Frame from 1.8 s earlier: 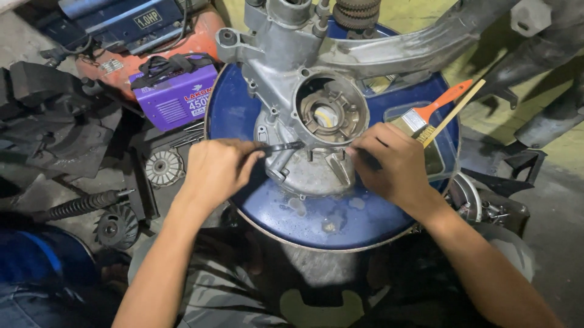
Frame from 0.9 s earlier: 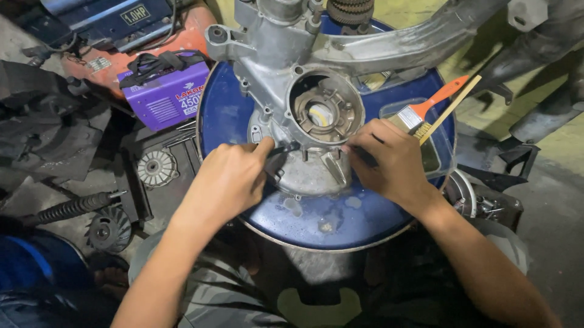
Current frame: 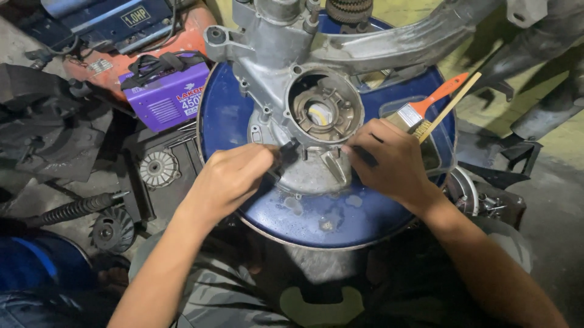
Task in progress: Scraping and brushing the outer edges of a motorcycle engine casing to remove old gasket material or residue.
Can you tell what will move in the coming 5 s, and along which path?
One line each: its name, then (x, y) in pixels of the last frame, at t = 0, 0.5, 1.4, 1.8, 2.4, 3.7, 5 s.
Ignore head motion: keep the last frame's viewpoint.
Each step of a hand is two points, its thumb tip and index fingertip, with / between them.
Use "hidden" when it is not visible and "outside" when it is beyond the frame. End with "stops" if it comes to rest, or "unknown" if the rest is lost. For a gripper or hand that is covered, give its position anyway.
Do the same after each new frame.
small black wire brush: (278, 153) (282, 157) (284, 156) (302, 158) (282, 155) (336, 139) (317, 178)
left hand: (261, 157)/(263, 173) (266, 164)/(265, 186) (267, 166)/(266, 183) (285, 175)/(283, 188) (260, 169)/(265, 185) (320, 181)/(325, 161) (262, 170)/(263, 156)
right hand: (344, 143)/(350, 145) (349, 149)/(352, 147) (348, 147)/(342, 143) (345, 139)/(342, 139) (341, 140)/(338, 134) (343, 165)/(319, 161) (326, 184)/(318, 189)

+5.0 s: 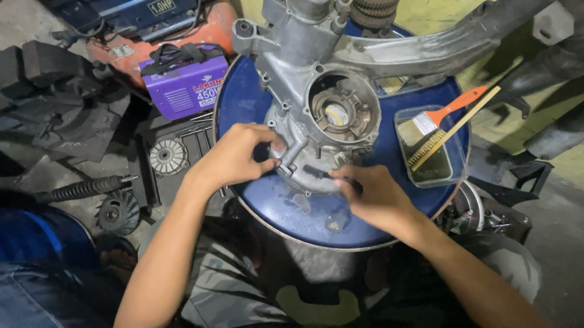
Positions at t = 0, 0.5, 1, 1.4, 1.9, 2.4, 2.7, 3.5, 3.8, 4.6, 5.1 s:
small black wire brush: (330, 177) (331, 179) (332, 181) (333, 181) (331, 183) (329, 176) (333, 179) (476, 170) (343, 181) (347, 167) (345, 163)
left hand: (277, 164)/(279, 151) (279, 171)/(279, 159) (268, 190)/(270, 176) (271, 203)/(277, 175) (270, 182)/(268, 169) (281, 172)/(279, 164) (279, 170)/(278, 168) (278, 173)/(281, 161) (279, 171)/(280, 166) stops
right hand: (339, 184)/(330, 187) (340, 184)/(334, 185) (339, 185)/(334, 183) (338, 184)/(334, 182) (336, 187)/(331, 181) (337, 184)/(339, 190) (343, 187)/(334, 182) (475, 180)/(463, 160) (364, 196)/(353, 182) (357, 174)/(353, 182) (359, 178)/(357, 183)

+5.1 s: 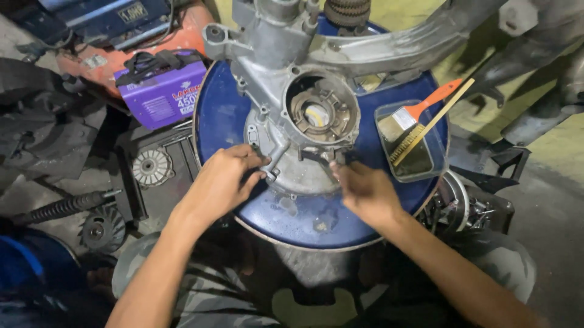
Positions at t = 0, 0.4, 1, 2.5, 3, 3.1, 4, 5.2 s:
small black wire brush: (328, 163) (332, 164) (323, 165) (330, 161) (324, 183) (327, 181) (318, 184) (331, 172)
right hand: (343, 178)/(341, 183) (349, 184)/(339, 175) (330, 181)/(318, 166) (343, 169)/(334, 172) (331, 186)/(333, 192) (335, 187)/(336, 194) (348, 171)/(352, 172) (334, 184)/(331, 186)

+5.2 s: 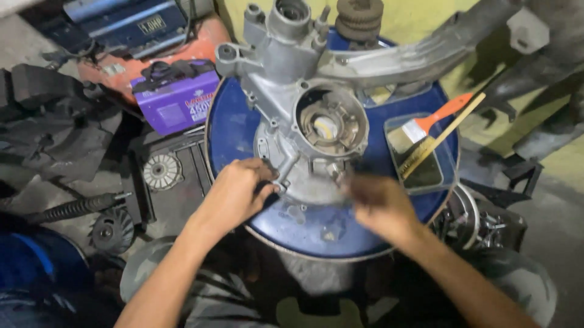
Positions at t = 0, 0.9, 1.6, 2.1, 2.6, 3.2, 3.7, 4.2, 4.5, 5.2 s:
small black wire brush: (339, 181) (313, 186) (302, 203) (349, 203) (330, 211) (350, 196) (345, 199) (350, 190) (333, 177) (338, 180)
right hand: (343, 194)/(340, 196) (322, 197)/(326, 200) (314, 208)/(311, 208) (361, 208)/(355, 210) (344, 217)/(340, 219) (356, 204)/(357, 207) (352, 205)/(350, 207) (360, 201)/(353, 197) (346, 192)/(338, 185) (345, 186)/(341, 185)

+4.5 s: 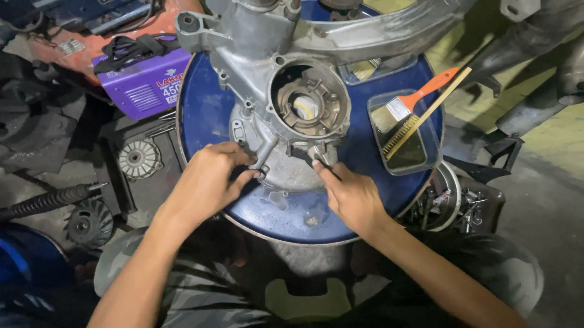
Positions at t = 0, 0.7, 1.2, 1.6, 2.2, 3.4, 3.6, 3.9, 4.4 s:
small black wire brush: (313, 162) (318, 166) (334, 181) (292, 165) (326, 184) (298, 175) (325, 183) (317, 187) (322, 188)
left hand: (253, 175)/(251, 170) (252, 178)/(250, 171) (221, 176)/(224, 166) (246, 180)/(244, 167) (251, 184)/(249, 166) (249, 178)/(246, 172) stops
right hand: (327, 177)/(319, 171) (325, 172)/(321, 171) (343, 185)/(336, 187) (309, 182)/(298, 173) (337, 188)/(328, 190) (308, 187)/(313, 190) (335, 191)/(335, 195) (327, 189)/(327, 190) (332, 195)/(330, 197)

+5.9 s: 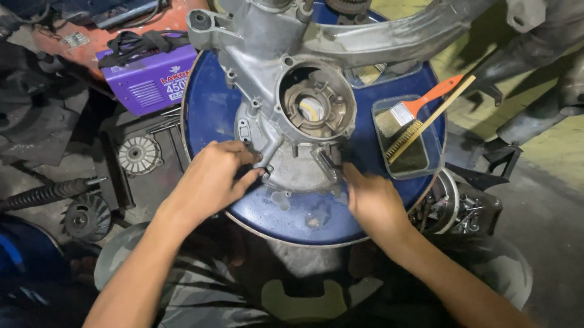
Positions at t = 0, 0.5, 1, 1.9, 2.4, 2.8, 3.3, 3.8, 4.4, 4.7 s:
right hand: (354, 183)/(345, 178) (358, 188)/(351, 180) (364, 193)/(359, 191) (362, 194)/(350, 185) (353, 196)/(342, 175) (355, 198)/(343, 173) (351, 194)/(340, 168) (355, 211)/(346, 184) (359, 203)/(347, 182) (356, 197)/(344, 178)

